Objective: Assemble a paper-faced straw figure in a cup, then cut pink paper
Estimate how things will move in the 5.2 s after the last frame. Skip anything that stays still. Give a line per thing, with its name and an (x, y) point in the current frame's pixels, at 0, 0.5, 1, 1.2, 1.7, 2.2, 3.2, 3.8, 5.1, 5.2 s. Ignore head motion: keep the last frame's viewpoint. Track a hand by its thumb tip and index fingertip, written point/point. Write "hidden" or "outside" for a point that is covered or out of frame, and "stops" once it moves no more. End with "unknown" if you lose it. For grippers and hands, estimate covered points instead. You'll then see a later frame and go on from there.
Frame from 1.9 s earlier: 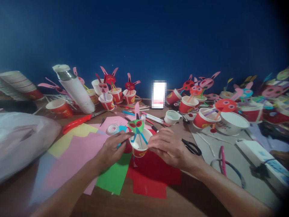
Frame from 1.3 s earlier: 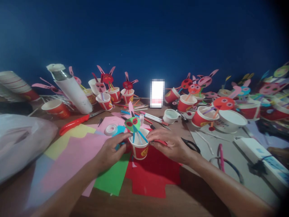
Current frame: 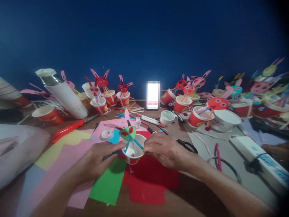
red paper cup with green-faced straw bunny: (133, 149) (133, 152) (133, 152) (133, 153) (132, 154) (133, 157) (133, 158) (133, 159) (133, 152) (133, 151)
left hand: (115, 154)/(125, 145) (115, 156)/(127, 145) (115, 158)/(126, 145) (116, 158)/(126, 150) (119, 158)/(123, 158) (120, 157)/(122, 157) (120, 159)/(122, 159) (121, 161)/(122, 163) (118, 153)/(120, 136) (118, 152)/(120, 134)
right hand: (150, 150)/(145, 154) (149, 150)/(144, 155) (150, 151)/(145, 156) (149, 152)/(144, 156) (148, 155)/(142, 158) (145, 157)/(141, 151) (148, 156)/(144, 157) (147, 158)/(146, 162) (148, 152)/(146, 151) (148, 151)/(146, 150)

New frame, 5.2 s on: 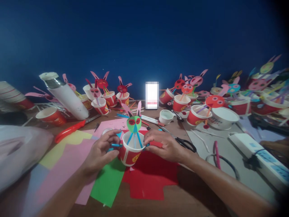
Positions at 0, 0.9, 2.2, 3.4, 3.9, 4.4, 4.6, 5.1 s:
red paper cup with green-faced straw bunny: (132, 149) (130, 148) (130, 144) (136, 141) stops
left hand: (118, 150)/(119, 133) (126, 159)/(124, 140) (129, 154)/(125, 136) (124, 143)/(128, 130) (125, 144)/(128, 133) (125, 144)/(129, 132) (125, 143)/(129, 133) (118, 139)/(123, 133)
right hand: (146, 148)/(144, 147) (147, 159)/(142, 142) (143, 159)/(141, 129) (140, 149)/(137, 132) (139, 149)/(137, 132) (138, 149)/(136, 132) (138, 150)/(137, 133) (139, 148)/(137, 135)

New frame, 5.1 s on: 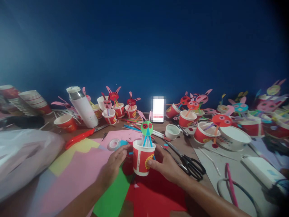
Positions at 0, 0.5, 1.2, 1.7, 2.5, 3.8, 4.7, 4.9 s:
left hand: (126, 151)/(131, 145) (131, 154)/(131, 151) (132, 158)/(132, 154) (133, 158)/(134, 153) (129, 161)/(125, 160) (128, 158)/(128, 157) (128, 157)/(129, 155) (128, 156)/(129, 149)
right hand: (146, 163)/(145, 148) (146, 163)/(144, 145) (148, 168)/(146, 145) (147, 168)/(146, 145) (148, 174)/(147, 146) (148, 170)/(146, 145) stops

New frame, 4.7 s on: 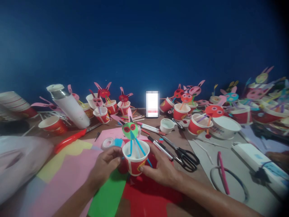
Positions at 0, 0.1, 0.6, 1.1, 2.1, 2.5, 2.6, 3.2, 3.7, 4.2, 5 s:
red paper cup with green-faced straw bunny: (135, 155) (135, 155) (131, 158) (130, 158) (130, 157) (129, 154) (131, 151) (133, 147) (134, 147) (133, 148) (134, 149)
left hand: (121, 157)/(123, 154) (121, 155)/(123, 148) (128, 171)/(120, 146) (127, 170)/(120, 147) (127, 166)/(121, 145) (127, 165)/(118, 139) (124, 162)/(119, 139) (118, 154)/(125, 149) (120, 155)/(127, 144) (121, 155)/(126, 155) (122, 154)/(126, 153)
right hand: (142, 168)/(139, 143) (141, 168)/(139, 143) (136, 176)/(135, 150) unknown

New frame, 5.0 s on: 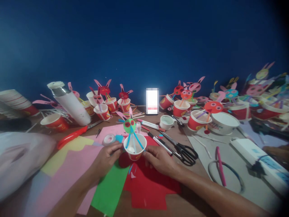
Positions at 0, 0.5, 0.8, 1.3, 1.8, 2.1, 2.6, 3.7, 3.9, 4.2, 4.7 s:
red paper cup with green-faced straw bunny: (135, 145) (134, 145) (132, 148) (132, 152) (132, 150) (132, 149) (129, 146) (122, 120) stops
left hand: (123, 149)/(127, 148) (122, 151)/(127, 143) (127, 159)/(125, 140) (126, 156)/(128, 150) (126, 155)/(126, 141) (126, 155)/(126, 141) (124, 152)/(124, 139) (122, 124)/(118, 119) (122, 124)/(118, 118) (123, 126)/(120, 119) (121, 128)/(117, 119)
right hand: (144, 153)/(146, 162) (144, 154)/(144, 160) (142, 156)/(141, 161) (140, 160)/(145, 161) (141, 161)/(145, 162) (141, 163)/(145, 162) (143, 158)/(143, 158) stops

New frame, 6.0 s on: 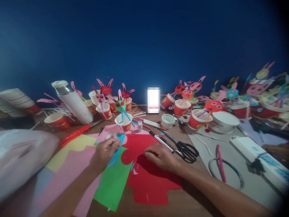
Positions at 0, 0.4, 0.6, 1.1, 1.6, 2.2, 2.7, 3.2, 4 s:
pink paper sheet: (76, 172) (76, 172) (76, 172) (76, 172) (75, 179) (76, 180) (78, 180) (75, 186) (72, 190)
green paper sheet: (113, 180) (113, 180) (113, 180) (113, 180) (113, 180) (118, 188) stops
left hand: (119, 141)/(120, 144) (122, 145)/(119, 154) (123, 146)/(120, 155) (116, 140)/(118, 147) (88, 133)/(95, 141) (101, 152)/(105, 146) (100, 152)/(107, 150) (98, 151)/(106, 148) (100, 159)/(103, 156)
right hand: (147, 151)/(146, 155) (160, 129)/(158, 130) (161, 129)/(158, 132) (136, 168)/(134, 165) (130, 169)/(131, 170) (133, 165)/(136, 168) stops

